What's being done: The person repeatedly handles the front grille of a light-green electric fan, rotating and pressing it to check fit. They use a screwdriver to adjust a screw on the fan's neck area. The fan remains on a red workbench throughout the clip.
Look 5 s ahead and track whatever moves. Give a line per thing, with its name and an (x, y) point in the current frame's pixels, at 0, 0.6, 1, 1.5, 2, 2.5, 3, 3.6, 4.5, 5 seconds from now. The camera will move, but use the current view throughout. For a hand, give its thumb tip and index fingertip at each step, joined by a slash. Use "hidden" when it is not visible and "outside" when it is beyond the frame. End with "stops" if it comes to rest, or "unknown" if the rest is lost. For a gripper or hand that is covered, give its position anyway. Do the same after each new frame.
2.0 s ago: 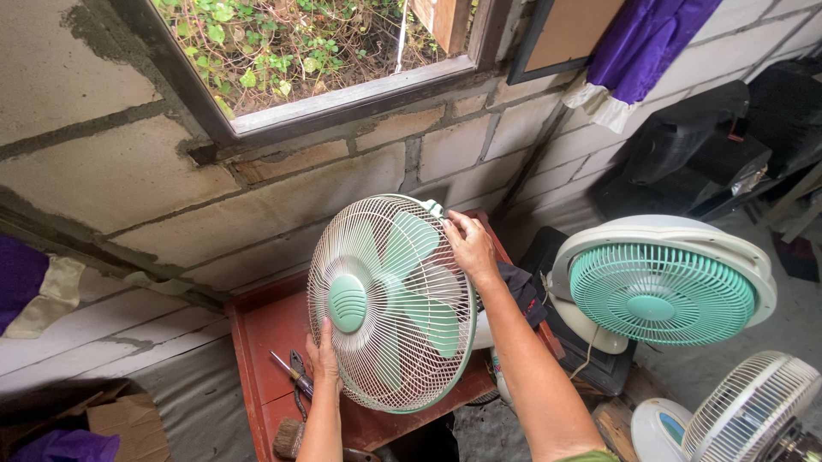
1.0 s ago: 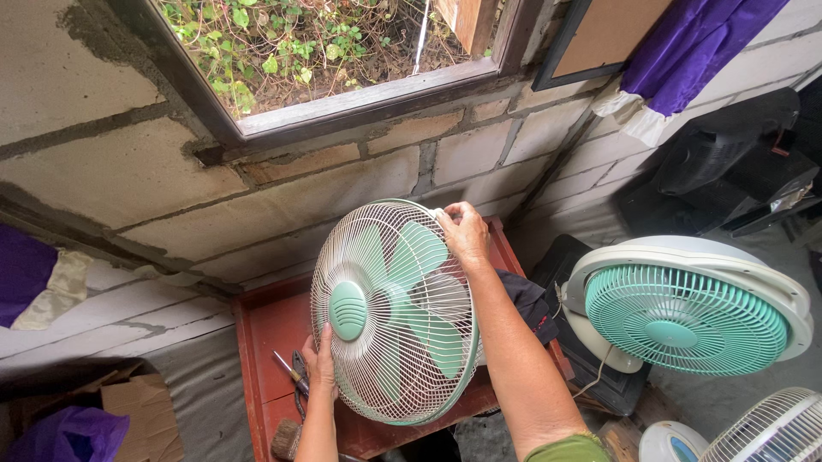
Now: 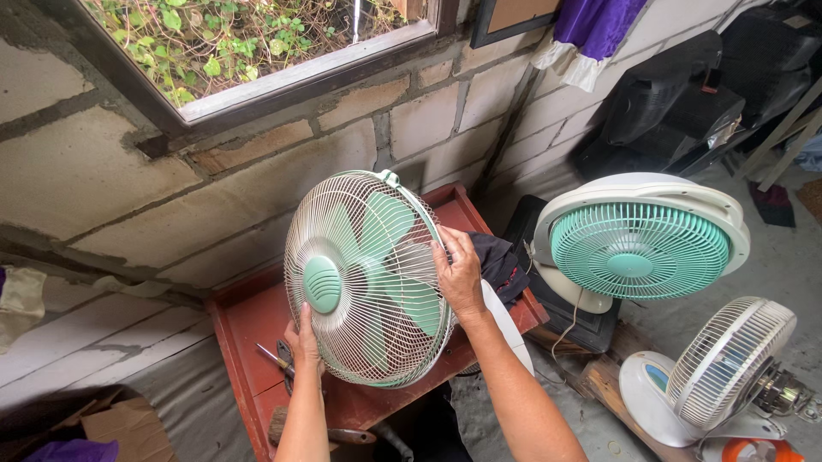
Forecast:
left hand: (304, 305)/(292, 320) (305, 307)/(291, 322) (306, 307)/(291, 322) (306, 307)/(291, 322) (308, 304)/(285, 299) (371, 317)/(317, 277) (379, 307)/(329, 270) (380, 251)/(332, 241) (375, 231)/(329, 222) (355, 230)/(337, 221)
right hand: (431, 242)/(435, 226) (434, 244)/(437, 225) (435, 245)/(439, 224) (436, 251)/(437, 236) (441, 252)/(439, 241) (445, 257)/(442, 246) (442, 257)/(441, 249) (428, 209)/(422, 184) (401, 182)/(393, 162) (378, 170)/(393, 171)

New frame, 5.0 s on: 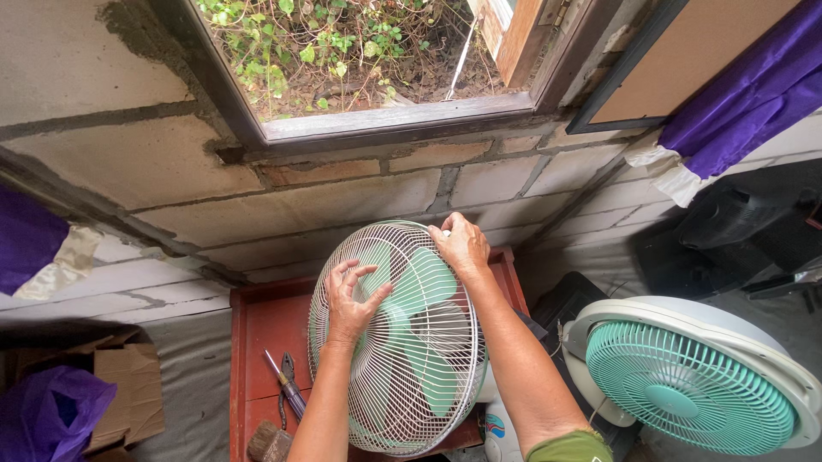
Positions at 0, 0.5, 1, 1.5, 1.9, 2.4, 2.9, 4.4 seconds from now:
left hand: (390, 288)/(375, 271) (390, 287)/(378, 269) (390, 287)/(377, 270) (394, 289)/(381, 272) (388, 290)/(369, 263) (331, 314)/(308, 301) (314, 358)/(321, 357) (322, 351)/(329, 346)
right hand: (431, 229)/(446, 231) (443, 229)/(445, 230) (451, 263)/(471, 253) (427, 310)/(476, 290) (430, 310)/(482, 294) (427, 312)/(475, 295) (424, 312)/(472, 293) (431, 324)/(483, 307)

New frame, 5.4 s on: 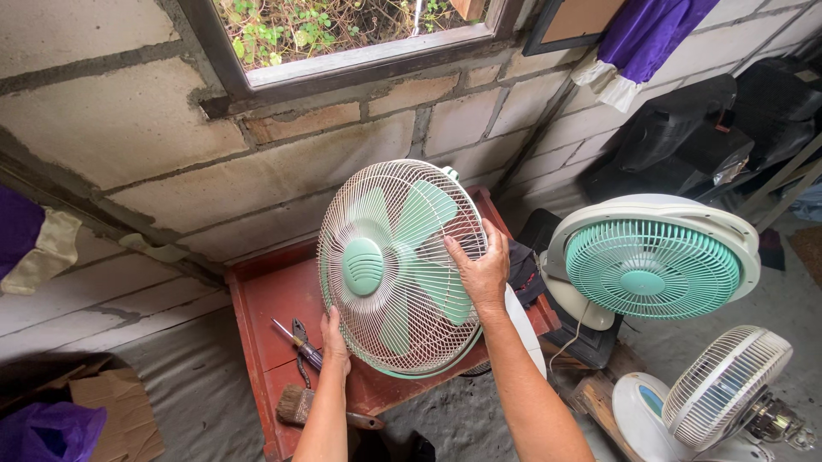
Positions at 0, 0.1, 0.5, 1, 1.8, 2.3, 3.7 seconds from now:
left hand: (333, 308)/(327, 313) (332, 305)/(322, 312) (341, 293)/(315, 288) (405, 298)/(369, 259) (404, 283)/(372, 242) (402, 275)/(375, 235) (432, 279)/(397, 242)
right hand: (445, 241)/(484, 221) (444, 242)/(484, 222) (445, 249)/(491, 223) (445, 289)/(474, 248) (434, 276)/(462, 237) (433, 264)/(464, 230) (456, 267)/(475, 224)

